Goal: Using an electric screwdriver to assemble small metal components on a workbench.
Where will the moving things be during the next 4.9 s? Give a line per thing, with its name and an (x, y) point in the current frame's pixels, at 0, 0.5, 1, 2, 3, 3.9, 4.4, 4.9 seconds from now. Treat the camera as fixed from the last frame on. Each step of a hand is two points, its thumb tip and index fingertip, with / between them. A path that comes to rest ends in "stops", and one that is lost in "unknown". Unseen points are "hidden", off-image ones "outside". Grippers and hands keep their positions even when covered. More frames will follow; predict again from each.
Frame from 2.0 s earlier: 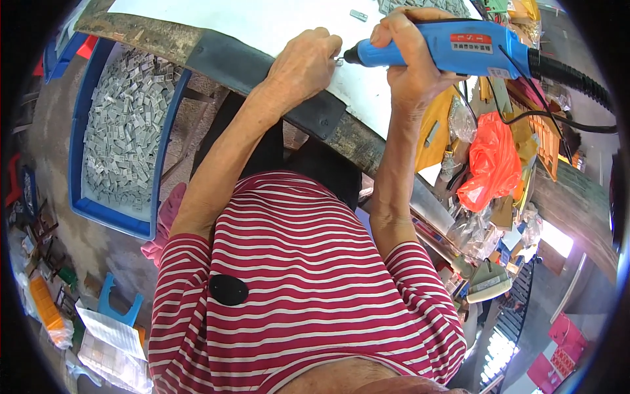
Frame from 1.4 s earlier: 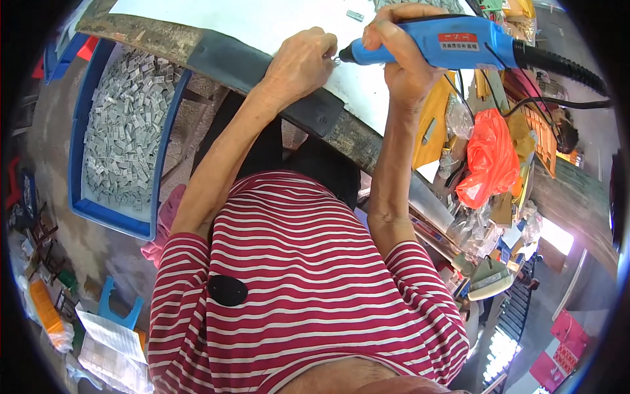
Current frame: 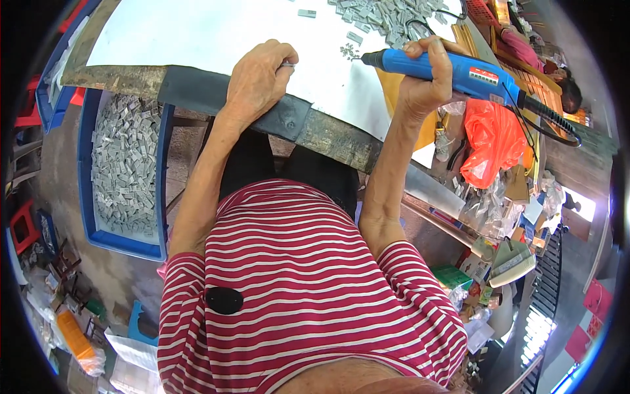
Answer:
blue electric screwdriver: (451, 72) (448, 79) (430, 65) (428, 68) (424, 68) (414, 65) (423, 66) (423, 65)
small gray metal plate: (288, 65) (249, 62) hidden hidden hidden hidden hidden hidden
left hand: (287, 66)/(289, 60) (249, 64)/(246, 51) (116, 139)/(110, 131) (303, 69)/(290, 66) (302, 74)/(296, 68) (305, 78)/(298, 71) stops
right hand: (435, 46)/(447, 41) (437, 54)/(449, 45) (424, 42)/(428, 29) (429, 51)/(435, 33) (423, 44)/(429, 28) (401, 41)/(411, 22) (417, 47)/(420, 22) (412, 43)/(418, 23)

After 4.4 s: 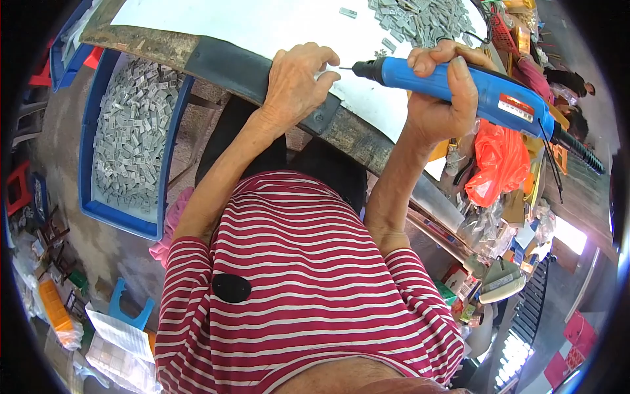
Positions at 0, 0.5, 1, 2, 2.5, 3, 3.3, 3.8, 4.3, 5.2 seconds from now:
blue electric screwdriver: (463, 87) (463, 86) (458, 84) (450, 66) (454, 70) (463, 71) (478, 91) (480, 99) (455, 66) (427, 41)
small gray metal plate: (348, 13) (348, 13) (348, 13) (348, 13) (348, 13) (348, 13) (348, 13) (346, 23) (328, 61) (330, 63)
left hand: (337, 77)/(333, 66) (338, 75)/(334, 69) (337, 74)/(332, 68) (335, 74)/(331, 69) (337, 77)/(332, 69) (333, 76)/(332, 64) (340, 34)/(344, 23) (341, 20)/(343, 17) (323, 62)/(325, 53) (325, 61)/(323, 53)
right hand: (460, 68)/(467, 47) (458, 65)/(465, 48) (455, 65)/(460, 43) (440, 42)/(442, 25) (446, 47)/(449, 31) (451, 47)/(456, 28) (468, 67)/(472, 47) (472, 75)/(478, 62) (434, 36)/(441, 29) (399, 16)/(405, 8)

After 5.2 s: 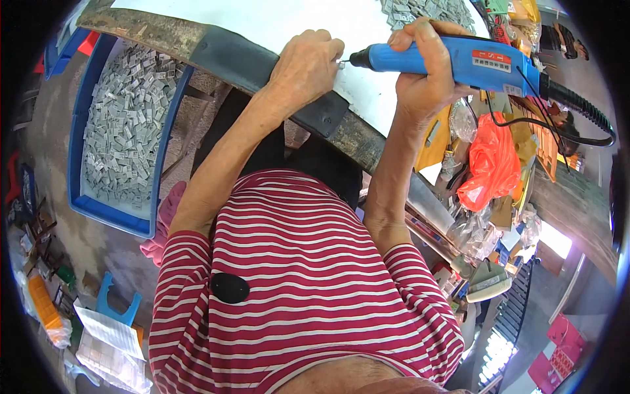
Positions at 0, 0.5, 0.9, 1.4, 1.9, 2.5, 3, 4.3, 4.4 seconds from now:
blue electric screwdriver: (449, 60) (444, 58) (442, 56) (443, 58) (448, 65) (461, 73) (469, 78) stops
small gray metal plate: (341, 65) (340, 65) (340, 66) (342, 65) (341, 67) (342, 65) (334, 59) (324, 59) (324, 59)
right hand: (426, 32)/(432, 24) (416, 31)/(424, 23) (415, 28)/(424, 21) (415, 29)/(424, 24) (424, 35)/(432, 28) (448, 44)/(452, 35) (460, 51)/(465, 43) (467, 50)/(478, 41) (467, 49)/(477, 40)

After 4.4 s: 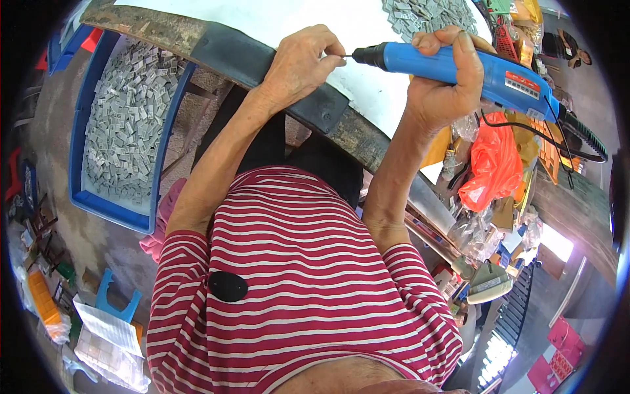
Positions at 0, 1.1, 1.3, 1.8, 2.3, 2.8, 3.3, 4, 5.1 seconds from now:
blue electric screwdriver: (471, 71) (474, 71) (474, 72) (476, 72) (474, 71) (470, 68) (469, 67) (450, 42) (438, 37)
small gray metal plate: (324, 55) (329, 55) (327, 55) (327, 55) (325, 57) (326, 58) (332, 58) (342, 61) (343, 61)
right hand: (466, 45)/(477, 36) (462, 41)/(472, 38) (467, 45)/(476, 39) (469, 45)/(477, 42) (471, 46)/(475, 39) (465, 42)/(469, 33) (463, 40)/(466, 33) (437, 14)/(447, 8) (429, 11)/(437, 6)

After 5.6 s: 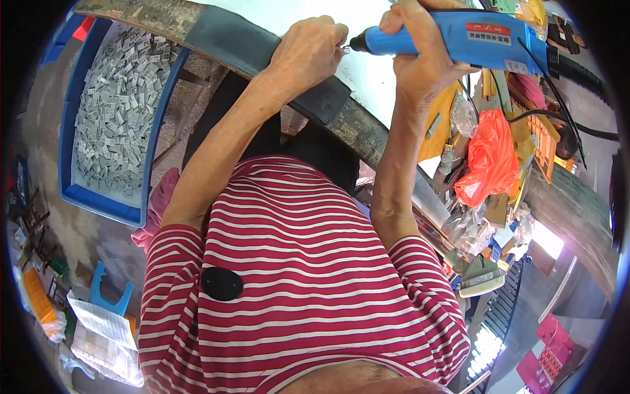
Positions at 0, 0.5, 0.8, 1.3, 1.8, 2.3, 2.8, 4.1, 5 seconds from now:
blue electric screwdriver: (449, 36) (449, 35) (459, 50) (495, 100) (495, 104) (489, 96) (486, 94) (491, 99) (496, 98)
small gray metal plate: (345, 49) (347, 50) (348, 49) (346, 48) (267, 34) hidden hidden hidden hidden
left hand: (339, 47)/(337, 41) (340, 47)/(337, 42) (344, 49)/(341, 42) (344, 49)/(340, 39) (263, 36)/(265, 23) (107, 111)/(105, 107) (189, 52)/(192, 39) (369, 52)/(368, 42) (369, 52)/(367, 45)
right hand: (430, 8)/(443, 5) (406, 4)/(419, 1) (415, 18)/(438, 8) (487, 72)/(498, 60) (489, 77)/(499, 74) (478, 68)/(488, 65) (480, 74)/(485, 66) (494, 81)/(499, 75) (500, 78)/(504, 71)

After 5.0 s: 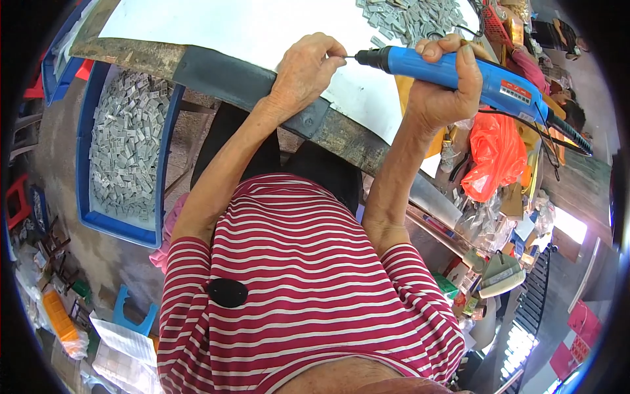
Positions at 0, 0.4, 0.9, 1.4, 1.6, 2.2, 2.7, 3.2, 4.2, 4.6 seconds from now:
blue electric screwdriver: (467, 76) (468, 68) (469, 65) (472, 65) (471, 65) (470, 64) (467, 59) (467, 57) (476, 77) (468, 76)
small gray metal plate: hidden hidden hidden hidden hidden hidden hidden hidden outside (313, 21)
left hand: (341, 61)/(339, 54) (341, 62)/(340, 55) (344, 62)/(342, 51) (343, 61)/(340, 52) (343, 61)/(340, 53) (342, 62)/(339, 54) (342, 63)/(340, 54) (341, 63)/(338, 53) outside (300, 17)/(312, 15)
right hand: (465, 53)/(469, 45) (464, 48)/(467, 30) (464, 42)/(470, 27) (468, 43)/(474, 31) (470, 43)/(476, 32) (466, 40)/(470, 29) (462, 36)/(463, 23) (460, 33)/(462, 21) (465, 51)/(471, 41) (458, 52)/(463, 43)

